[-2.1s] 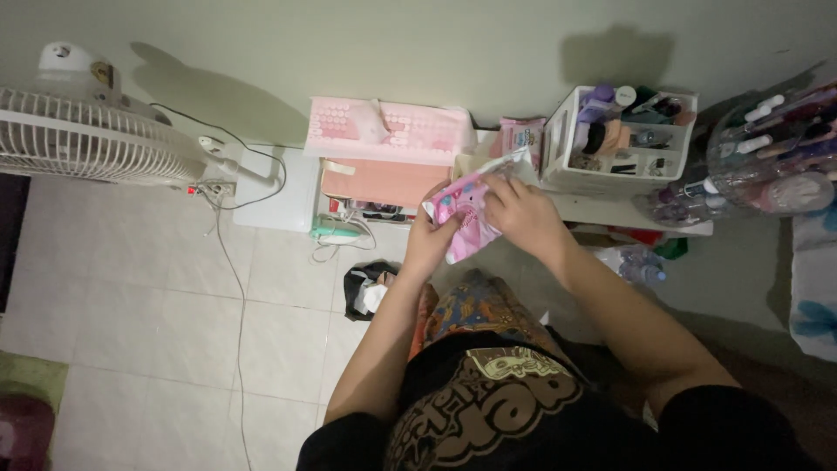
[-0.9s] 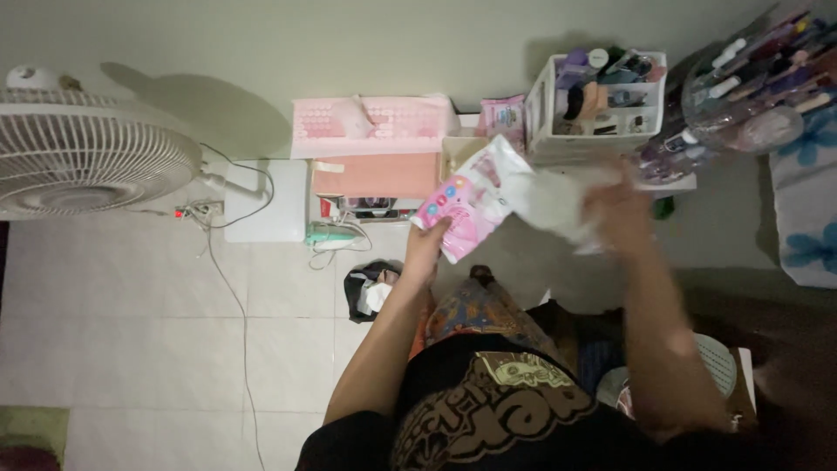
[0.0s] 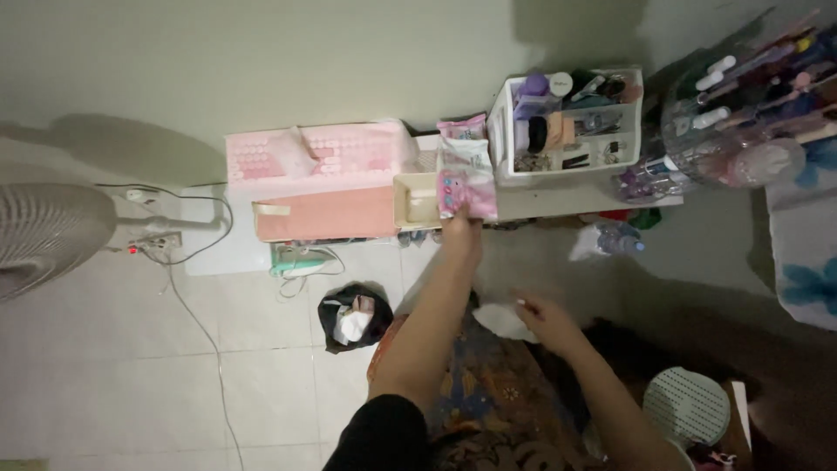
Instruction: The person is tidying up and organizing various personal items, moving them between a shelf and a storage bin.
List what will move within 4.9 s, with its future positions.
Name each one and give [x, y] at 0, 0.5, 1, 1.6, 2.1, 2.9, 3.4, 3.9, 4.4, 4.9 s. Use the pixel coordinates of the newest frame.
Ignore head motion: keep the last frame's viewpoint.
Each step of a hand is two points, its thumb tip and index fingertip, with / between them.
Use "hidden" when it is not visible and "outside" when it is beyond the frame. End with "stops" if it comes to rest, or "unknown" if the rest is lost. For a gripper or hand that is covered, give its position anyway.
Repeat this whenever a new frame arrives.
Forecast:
pink and white baby wipes pack: [467, 179] [457, 140] [475, 129] [476, 131] [487, 155] stops
white wet wipe: [504, 321] [512, 312] [512, 306] [529, 312] [525, 300] [508, 346] [511, 329] [531, 376] [475, 366] [503, 238]
left hand: [468, 203]/[455, 189] [457, 178]/[467, 187] [494, 165]/[481, 141] [485, 173]/[478, 150] [500, 217]/[503, 186] [484, 322]/[485, 316] [502, 346]/[512, 358] [493, 382]/[501, 371] [454, 342]/[483, 332] [427, 266]/[421, 262]
right hand: [516, 308]/[509, 293] [520, 298]/[520, 290] [520, 293]/[518, 287] [534, 296]/[532, 289] [542, 288]/[539, 284] [553, 325]/[558, 308] [496, 374]/[501, 340] [504, 400]/[507, 357] [480, 376]/[480, 348] [513, 236]/[510, 237]

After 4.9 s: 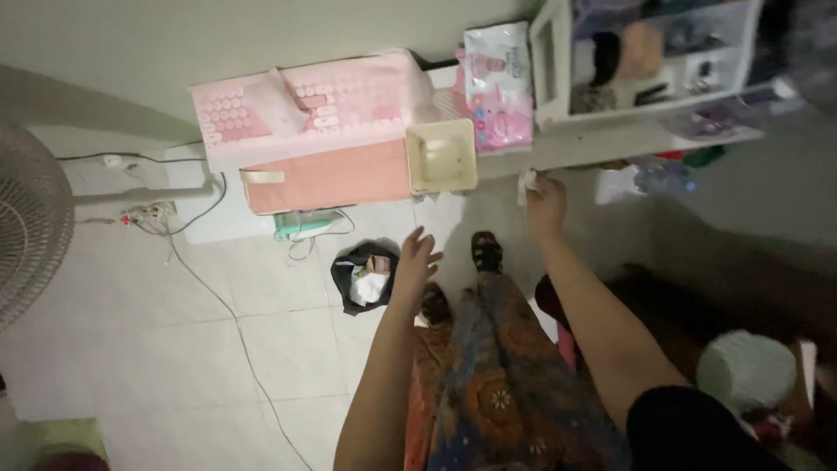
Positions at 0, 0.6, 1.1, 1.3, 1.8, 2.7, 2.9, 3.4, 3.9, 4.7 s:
white wet wipe: [527, 186] [529, 179] [531, 173] [568, 174] [575, 193] [492, 186] hidden hidden hidden [585, 184]
cream mesh basket: [441, 156] [441, 159] [435, 164] [423, 166] [446, 173] [435, 167] [431, 158] [397, 153] [340, 163] [422, 183]
left hand: [433, 241]/[427, 231] [423, 197]/[410, 183] [416, 207]/[404, 189] [404, 211]/[391, 191] [417, 220]/[405, 189] [413, 221]/[406, 206] [409, 218]/[402, 204] [375, 224]/[372, 210] [337, 237]/[332, 221] [399, 237]/[398, 223]
right hand: [539, 182]/[536, 183] [578, 157]/[587, 151] [539, 184]/[532, 163] [572, 166]/[578, 167] [578, 187]/[591, 179] [498, 196]/[496, 178] [588, 168]/[597, 167] [455, 202]/[449, 189] [504, 183]/[499, 163] [596, 176]/[594, 160]

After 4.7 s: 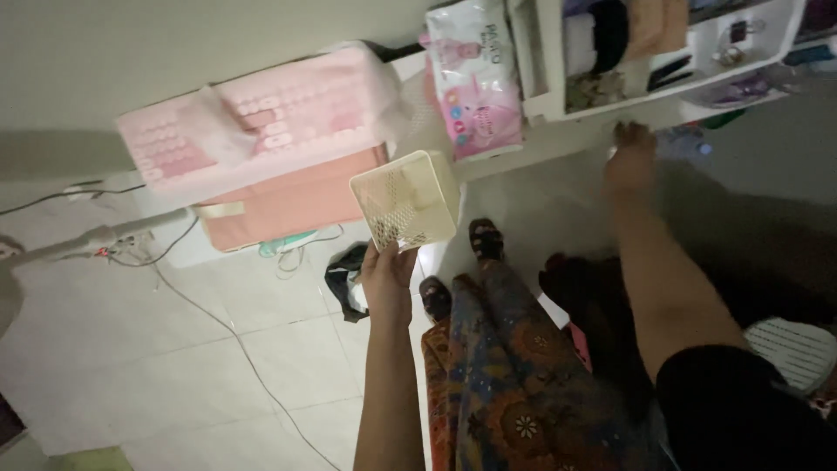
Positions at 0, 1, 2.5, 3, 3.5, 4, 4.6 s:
white wet wipe: [613, 153] [592, 228] outside outside outside outside outside
cream mesh basket: [407, 200] [715, 368] stops
left hand: [392, 245]/[391, 228] [402, 271]/[379, 254] [685, 470]/[689, 452] [684, 444]/[661, 444] outside/[751, 469] outside outside
right hand: [627, 143]/[624, 123] [601, 233]/[587, 223] outside outside outside outside outside

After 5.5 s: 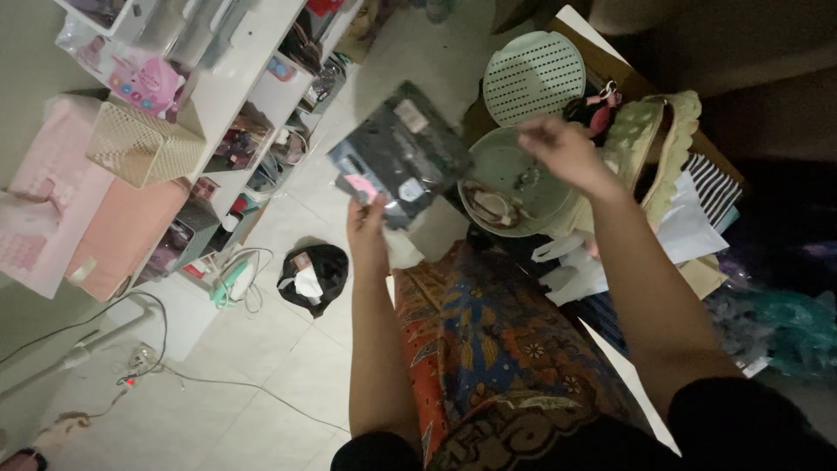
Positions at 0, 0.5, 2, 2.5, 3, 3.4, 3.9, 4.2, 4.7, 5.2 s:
white wet wipe: [403, 249] [388, 250] [411, 240] [433, 236] [436, 254] [428, 258] [436, 269] [460, 285] [477, 287] [472, 270]
black packet with barcode: [400, 153] [368, 154] [411, 138] [465, 139] [479, 159] [487, 167] [512, 167] [542, 187] [566, 188] [558, 165]
pink Me-O treat sachet: hidden hidden [622, 170] [661, 215] [728, 261] [795, 319] outside outside outside outside
left hand: [384, 198]/[379, 186] [355, 204]/[352, 194] [390, 184]/[385, 170] [428, 177]/[425, 171] [438, 193]/[436, 176] [439, 200]/[438, 176] [453, 205]/[452, 174] [481, 222]/[481, 197] [503, 220]/[509, 196] [500, 201]/[503, 175]
right hand: [523, 137]/[521, 119] [489, 191]/[489, 181] [613, 181]/[619, 162] [649, 224]/[656, 203] [729, 269]/[742, 240] outside outside outside outside outside

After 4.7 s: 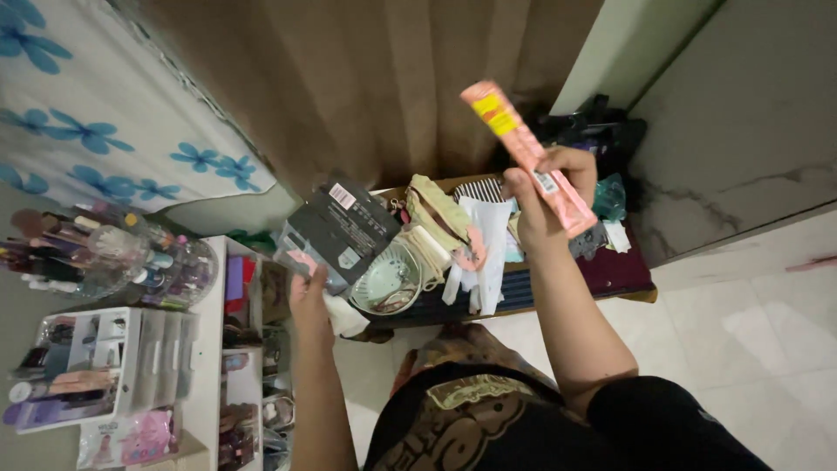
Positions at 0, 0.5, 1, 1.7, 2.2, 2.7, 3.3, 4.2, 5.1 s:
white wet wipe: [345, 318] [339, 312] [337, 311] [337, 309] [336, 308] [334, 308] [357, 335] [340, 345] [330, 363]
black packet with barcode: [340, 232] [331, 226] [328, 225] [327, 226] [327, 224] [325, 225] [347, 255] [305, 278] [287, 306]
pink Me-O treat sachet: [528, 158] [538, 147] [537, 141] [538, 137] [543, 135] [536, 134] [518, 208] hidden [503, 243]
left hand: [320, 269]/[318, 256] [315, 262]/[311, 250] [312, 263]/[309, 251] [311, 264]/[306, 251] [312, 261]/[304, 248] [311, 262]/[303, 249] [333, 293]/[332, 290] [303, 315]/[299, 310] [290, 342]/[286, 339]
right hand: [513, 172]/[546, 166] [513, 176]/[557, 180] [510, 167]/[553, 175] [513, 161]/[555, 169] [519, 159]/[559, 166] [514, 156]/[554, 161] [523, 216]/[516, 208] [484, 243]/[484, 233] [399, 294]/[403, 292]

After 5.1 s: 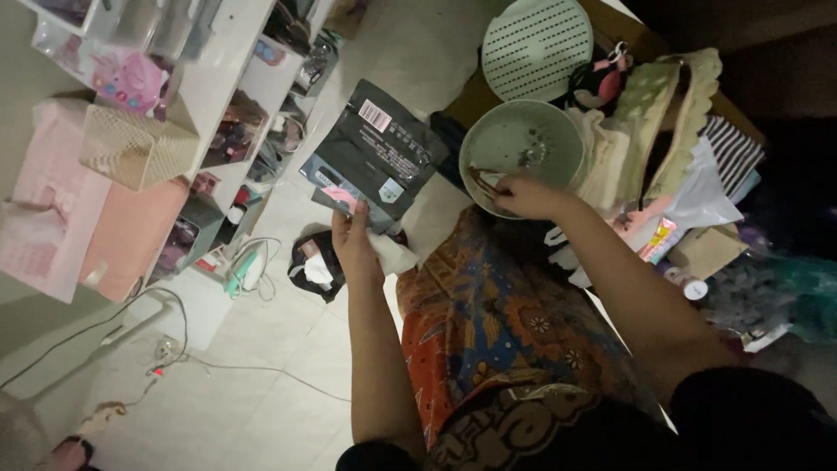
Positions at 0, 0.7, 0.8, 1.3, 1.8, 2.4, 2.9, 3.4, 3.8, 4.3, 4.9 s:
white wet wipe: [394, 255] [405, 250] [413, 249] [411, 247] [424, 246] [439, 234] [448, 238] [455, 241] [463, 240] [559, 242] [643, 263]
black packet with barcode: [374, 153] [396, 143] [408, 142] [409, 139] [430, 143] [505, 148] [520, 150] [507, 146] [510, 150] [517, 146] [517, 146]
pale green scalloped zip pouch: [664, 127] [664, 127] [656, 124] [655, 98] [672, 114] [663, 131] stops
left hand: [360, 204]/[355, 192] [379, 194]/[375, 184] [390, 193]/[386, 179] [391, 190]/[389, 180] [407, 192]/[404, 180] [461, 180]/[451, 156] [436, 197]/[429, 179] [462, 199]/[455, 182] [454, 188]/[456, 184] [548, 219]/[541, 204] [568, 220]/[562, 207]
right hand: [496, 202]/[499, 197] [606, 190]/[621, 170] [631, 183]/[666, 160] [618, 160]/[660, 128] [614, 177]/[635, 158] [548, 160]/[559, 130] [549, 171]/[543, 145] [526, 151]/[522, 135] [524, 167]/[538, 134] [558, 250]/[564, 227] [619, 267]/[649, 251]

